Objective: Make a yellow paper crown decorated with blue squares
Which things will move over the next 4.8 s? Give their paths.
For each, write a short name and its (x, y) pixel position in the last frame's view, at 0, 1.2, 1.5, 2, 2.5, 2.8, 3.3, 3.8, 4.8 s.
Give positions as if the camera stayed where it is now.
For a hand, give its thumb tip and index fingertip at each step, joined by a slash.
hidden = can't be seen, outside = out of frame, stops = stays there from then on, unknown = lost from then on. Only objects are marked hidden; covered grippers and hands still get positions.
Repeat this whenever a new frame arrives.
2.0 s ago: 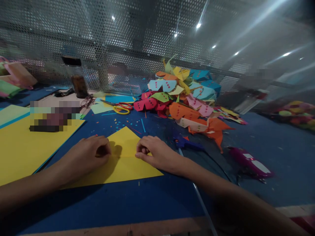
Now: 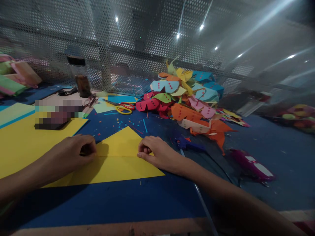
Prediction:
left hand: (93, 152)/(91, 155) (93, 153)/(90, 155) (93, 152)/(90, 155) (92, 152)/(87, 155) (94, 151)/(85, 153) (92, 152)/(85, 153) (90, 152)/(85, 152) (85, 150)/(84, 151) (96, 145)/(94, 145)

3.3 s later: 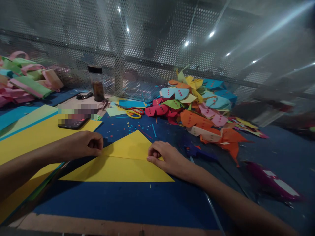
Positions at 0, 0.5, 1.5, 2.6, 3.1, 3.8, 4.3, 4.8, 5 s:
left hand: (102, 153)/(98, 153) (99, 151)/(97, 152) (109, 147)/(106, 146) (105, 152)/(107, 149) (111, 153)/(110, 154) (113, 151)/(111, 157) (113, 153)/(109, 159) (112, 153)/(108, 158) (112, 153)/(108, 156)

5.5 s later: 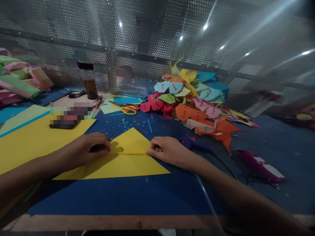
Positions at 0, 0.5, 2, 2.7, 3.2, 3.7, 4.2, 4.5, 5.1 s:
left hand: (107, 148)/(108, 152) (107, 147)/(109, 154) (103, 149)/(116, 155) (105, 158)/(117, 159) (111, 159)/(117, 162) (118, 160)/(124, 162) (121, 161)/(133, 157) stops

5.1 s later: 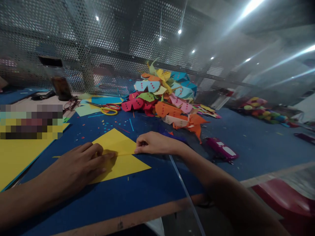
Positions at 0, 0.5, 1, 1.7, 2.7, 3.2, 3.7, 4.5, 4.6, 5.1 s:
right hand: (133, 153)/(139, 153) (134, 153)/(141, 152) (133, 153)/(144, 151) (133, 153)/(148, 149) (134, 153)/(149, 149) (136, 150)/(150, 148) (120, 151)/(124, 151) (122, 152)/(127, 152) (123, 152)/(127, 152) (127, 153)/(130, 152)

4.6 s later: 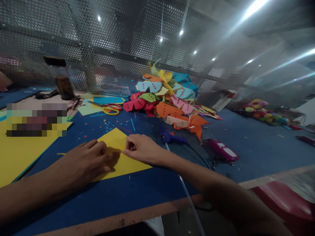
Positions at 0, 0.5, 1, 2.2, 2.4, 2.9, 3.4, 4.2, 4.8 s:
left hand: (107, 164)/(113, 160) (108, 163)/(115, 158) (108, 163)/(116, 160) (107, 162)/(118, 156) stops
right hand: (124, 152)/(129, 152) (128, 152)/(131, 151) (130, 152)/(132, 152) (135, 152)/(137, 151) (135, 152)/(137, 152) (137, 152)/(141, 151) stops

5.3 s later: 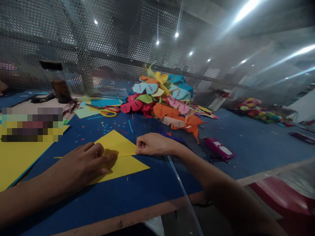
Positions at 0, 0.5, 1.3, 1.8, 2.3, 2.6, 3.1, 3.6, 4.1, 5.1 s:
right hand: (136, 153)/(140, 152) (137, 153)/(140, 151) (139, 153)/(144, 152) (140, 153)/(145, 152) (142, 153)/(145, 150) (144, 154)/(143, 151) (146, 153)/(143, 152) (151, 151)/(143, 152) (124, 152)/(126, 152) (121, 155)/(124, 153)

